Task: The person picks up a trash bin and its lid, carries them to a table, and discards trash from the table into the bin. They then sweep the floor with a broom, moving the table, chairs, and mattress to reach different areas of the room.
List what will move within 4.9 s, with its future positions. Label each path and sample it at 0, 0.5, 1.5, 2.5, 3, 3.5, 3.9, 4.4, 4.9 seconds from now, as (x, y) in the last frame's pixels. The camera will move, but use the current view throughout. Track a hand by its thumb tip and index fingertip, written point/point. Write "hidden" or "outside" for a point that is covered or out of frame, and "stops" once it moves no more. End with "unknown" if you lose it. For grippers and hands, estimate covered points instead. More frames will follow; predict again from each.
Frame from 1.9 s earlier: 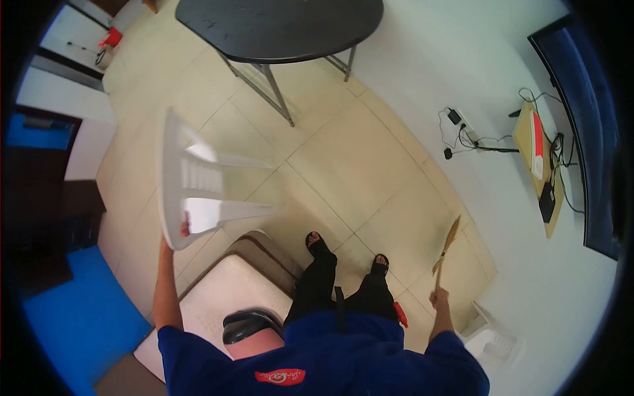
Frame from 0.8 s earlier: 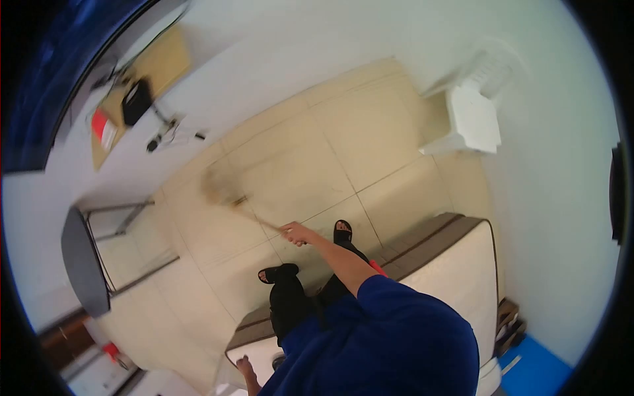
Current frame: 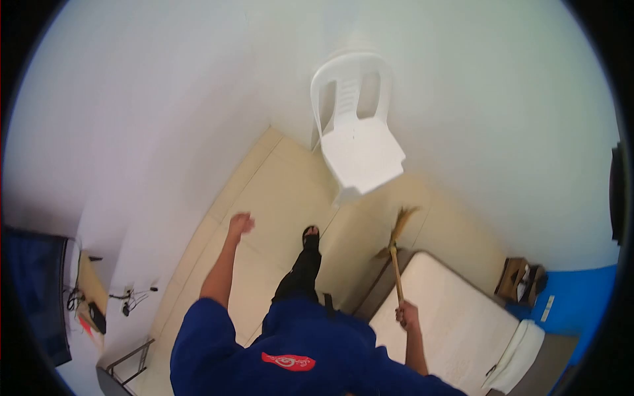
straw broom: (394, 252) (409, 209) hidden (279, 321) (367, 268) (453, 261) (483, 269) (510, 265) (556, 260)
white plastic chair: (357, 139) (355, 135) hidden outside stops
left hand: (248, 215)/(250, 219) (318, 96)/(318, 98) unknown
right hand: (401, 303)/(400, 305) (416, 281)/(419, 276) unknown

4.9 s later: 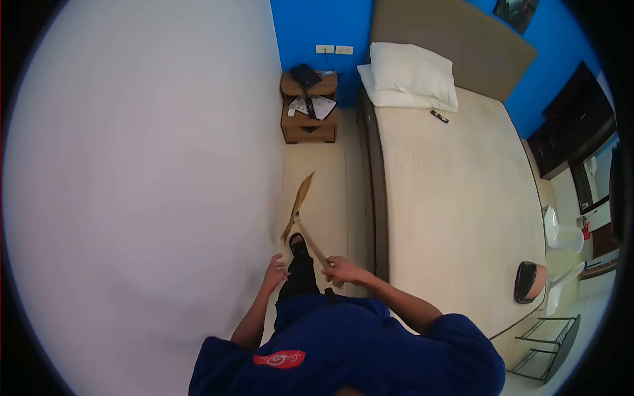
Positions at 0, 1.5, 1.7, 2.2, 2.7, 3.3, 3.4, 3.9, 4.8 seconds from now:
straw broom: (299, 223) (315, 139) (321, 138) (325, 129) (297, 209) (297, 171) (300, 157) (309, 315) (304, 346)
small light-blue wrapper: hidden (322, 73) (327, 74) (308, 227) (297, 311) (297, 311) (297, 311) hidden hidden
left hand: (286, 268)/(283, 261) (327, 140)/(326, 144) (335, 139)/(335, 144) (344, 133)/(345, 138) (311, 215)/(313, 214) (328, 164)/(328, 168) (334, 209)/(335, 212) (373, 279)/(379, 279) (374, 257)/(380, 267)
right hand: (324, 272)/(326, 271) (327, 72)/(326, 71) (330, 74)/(331, 73) (326, 108)/(321, 110) (343, 119)/(341, 119) (333, 131)/(332, 132) (325, 126)/(326, 126) (311, 300)/(309, 297) (293, 320)/(294, 314)

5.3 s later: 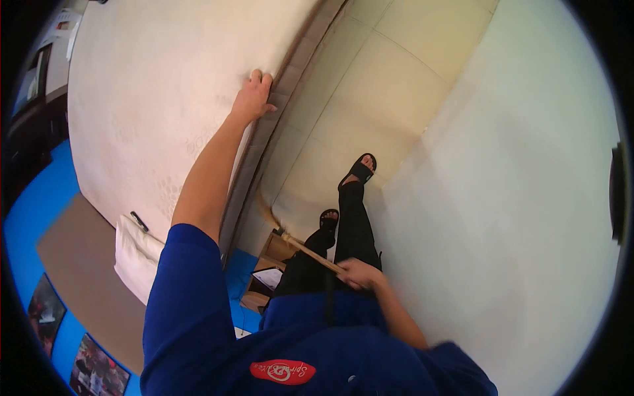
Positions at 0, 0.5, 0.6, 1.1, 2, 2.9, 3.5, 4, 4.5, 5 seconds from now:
straw broom: (286, 238) (429, 44) (478, 53) (305, 238) (269, 245) (338, 140) (388, 87) outside (375, 232) outside
left hand: (273, 107)/(268, 81) (274, 112)/(270, 88) (272, 111)/(268, 85) (278, 113)/(275, 87) (254, 163)/(248, 142) (259, 160)/(253, 139) (261, 163)/(256, 139) (261, 166)/(259, 141) outside outside
right hand: (341, 278)/(346, 281) (442, 105)/(443, 97) (457, 85)/(463, 74) (347, 264)/(343, 260) (322, 274)/(317, 274) (375, 204)/(379, 192) (427, 134)/(423, 137) (483, 83)/(484, 73) (362, 293)/(359, 293) (467, 48)/(467, 47)

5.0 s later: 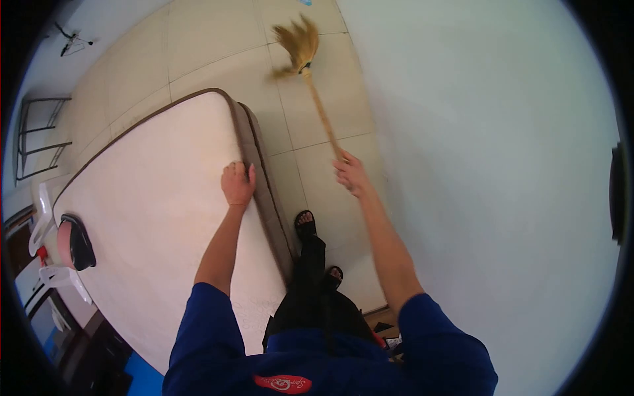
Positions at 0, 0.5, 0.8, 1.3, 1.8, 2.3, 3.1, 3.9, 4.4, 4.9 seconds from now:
straw broom: (306, 74) (348, 202) (269, 33) outside outside outside outside (114, 21) outside (96, 53)
left hand: (251, 166)/(243, 169) (245, 165)/(238, 167) (246, 165)/(239, 168) (232, 154)/(228, 162) (191, 118)/(179, 133) (194, 119)/(179, 132) (181, 111)/(169, 121) (162, 110)/(148, 125) (155, 108)/(143, 126) (153, 107)/(143, 128)
right hand: (336, 162)/(336, 157) (367, 220)/(372, 223) (323, 92)/(321, 88) (343, 7)/(341, 7) outside outside outside (143, 8)/(144, 10) outside (122, 34)/(122, 34)

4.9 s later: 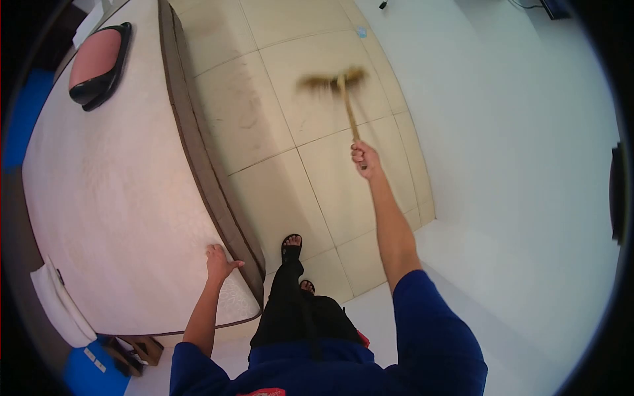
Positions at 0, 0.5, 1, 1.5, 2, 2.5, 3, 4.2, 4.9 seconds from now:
straw broom: (343, 85) (425, 234) (371, 25) (399, 75) (414, 162) (416, 263) (335, 177) (273, 191) (313, 232)
left hand: (241, 265)/(221, 251) (241, 267)/(218, 249) (242, 265)/(216, 249) (234, 262)/(214, 249) (319, 269)/(299, 273) (423, 277)/(413, 282) (432, 286)/(432, 291) (459, 269)/(461, 269) (433, 259)/(435, 261)
right hand: (356, 145)/(357, 146) (447, 282)/(447, 287) (394, 47)/(395, 48) (458, 99)/(457, 103) (398, 51)/(398, 54) (451, 231)/(453, 229) (392, 136)/(380, 137) (317, 159)/(317, 162) (336, 197)/(335, 199)

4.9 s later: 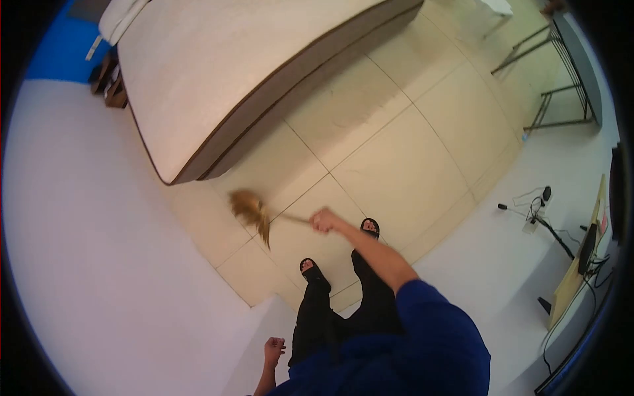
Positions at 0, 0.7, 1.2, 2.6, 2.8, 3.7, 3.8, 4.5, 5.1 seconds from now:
straw broom: (271, 215) (341, 159) (485, 64) (507, 176) (513, 131) (534, 52) (544, 41) (545, 90) (550, 101)
left hand: (283, 339)/(282, 342) (290, 329)/(286, 329) (255, 271)/(252, 274) (395, 20)/(390, 19) outside outside outside outside outside
right hand: (313, 227)/(311, 226) (392, 228)/(388, 216) (457, 122)/(460, 119) (508, 197)/(510, 198) (511, 135)/(514, 137) (541, 67)/(541, 68) (544, 60)/(542, 61) (556, 94)/(553, 99) (554, 114)/(551, 119)

